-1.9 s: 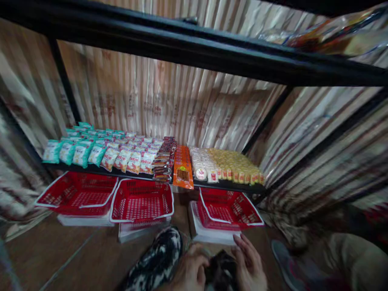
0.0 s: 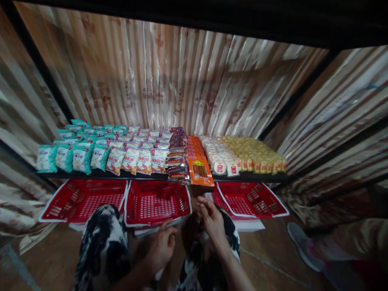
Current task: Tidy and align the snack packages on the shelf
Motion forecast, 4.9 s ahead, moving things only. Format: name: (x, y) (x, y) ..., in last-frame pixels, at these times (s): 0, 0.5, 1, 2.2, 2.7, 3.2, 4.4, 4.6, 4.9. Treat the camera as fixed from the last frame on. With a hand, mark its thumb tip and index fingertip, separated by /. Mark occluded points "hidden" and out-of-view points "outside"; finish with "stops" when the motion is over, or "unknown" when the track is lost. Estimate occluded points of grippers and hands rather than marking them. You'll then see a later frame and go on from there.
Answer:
left hand: (170, 236)/(178, 232) (171, 244)/(176, 240) (178, 213)/(181, 210) (210, 190)/(214, 185) (211, 172)/(206, 164) (206, 168)/(203, 163) stops
right hand: (200, 203)/(198, 198) (202, 188)/(200, 188) (203, 166)/(200, 166) (234, 175)/(229, 174) (207, 156)/(202, 153) (192, 149)/(191, 146) stops

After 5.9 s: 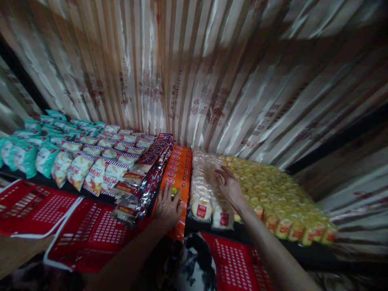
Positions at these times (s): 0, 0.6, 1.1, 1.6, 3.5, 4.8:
left hand: (180, 203)/(180, 190) (182, 202)/(181, 189) (233, 228)/(228, 206) (236, 225)/(227, 203) (228, 224)/(224, 203) (236, 223)/(233, 205)
right hand: (217, 175)/(213, 172) (222, 185)/(217, 179) (216, 178)/(214, 170) (202, 174)/(205, 164) unknown

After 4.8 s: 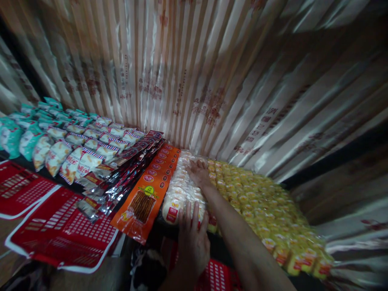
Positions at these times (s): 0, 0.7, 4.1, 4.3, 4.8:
left hand: (208, 233)/(207, 213) (207, 236)/(213, 217) (230, 250)/(228, 231) stops
right hand: (186, 166)/(191, 161) (197, 163)/(200, 159) (218, 168)/(222, 162) (214, 167)/(216, 163) (226, 170)/(230, 165)

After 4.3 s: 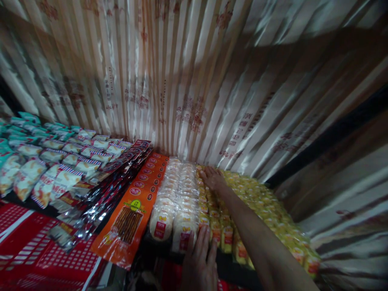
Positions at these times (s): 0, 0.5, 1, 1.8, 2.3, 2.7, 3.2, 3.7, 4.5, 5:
left hand: (218, 260)/(217, 240) (219, 262)/(217, 240) (213, 261)/(218, 240) (212, 263)/(217, 241) (219, 274)/(225, 251) outside/(236, 269) outside/(232, 276) outside/(225, 263) (225, 289)/(228, 263) (225, 287)/(229, 262)
right hand: (202, 172)/(205, 168) (214, 174)/(217, 169) (224, 183)/(225, 176) (221, 192)/(223, 183) (236, 198)/(236, 187) (257, 275)/(273, 256) (239, 255)/(239, 235) (204, 199)/(208, 189) (231, 205)/(235, 197) (241, 200)/(248, 193)

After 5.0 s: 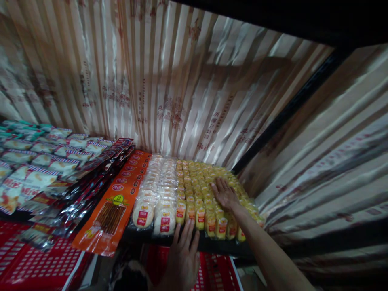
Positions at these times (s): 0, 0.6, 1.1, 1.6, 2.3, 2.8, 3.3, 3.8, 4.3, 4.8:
left hand: (197, 252)/(200, 232) (200, 251)/(198, 228) (196, 245)/(195, 225) (195, 241)/(192, 223) (189, 243)/(187, 222) (174, 249)/(174, 234) (153, 255)/(162, 234) (139, 276)/(150, 255) (87, 246)/(102, 226) (94, 234)/(105, 213)
right hand: (212, 184)/(218, 179) (197, 175)/(199, 168) (189, 173)/(189, 166) (183, 171)/(184, 166) (180, 170)/(181, 164) (185, 220)/(183, 212) (165, 235)/(175, 222) (154, 243)/(165, 228) (114, 211)/(118, 201) (111, 189)/(117, 179)

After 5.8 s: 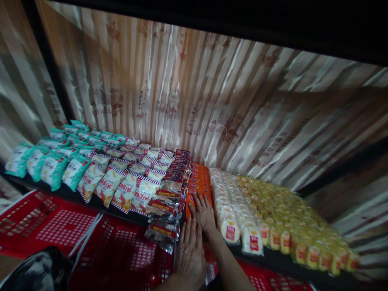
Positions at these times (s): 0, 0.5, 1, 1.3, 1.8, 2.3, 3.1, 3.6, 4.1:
left hand: (204, 245)/(201, 226) (199, 270)/(209, 251) (167, 204)/(169, 190) (171, 209)/(170, 190) (175, 217)/(175, 194) (176, 219)/(177, 197) (173, 218)/(176, 197) (173, 218)/(175, 194) (162, 208)/(163, 190)
right hand: (191, 204)/(193, 195) (195, 200)/(195, 192) (194, 174)/(194, 169) (177, 166)/(176, 162) (173, 168)/(179, 164) (174, 170)/(177, 166) (174, 166)/(180, 163) (177, 165)/(179, 165) (180, 165)/(180, 165)

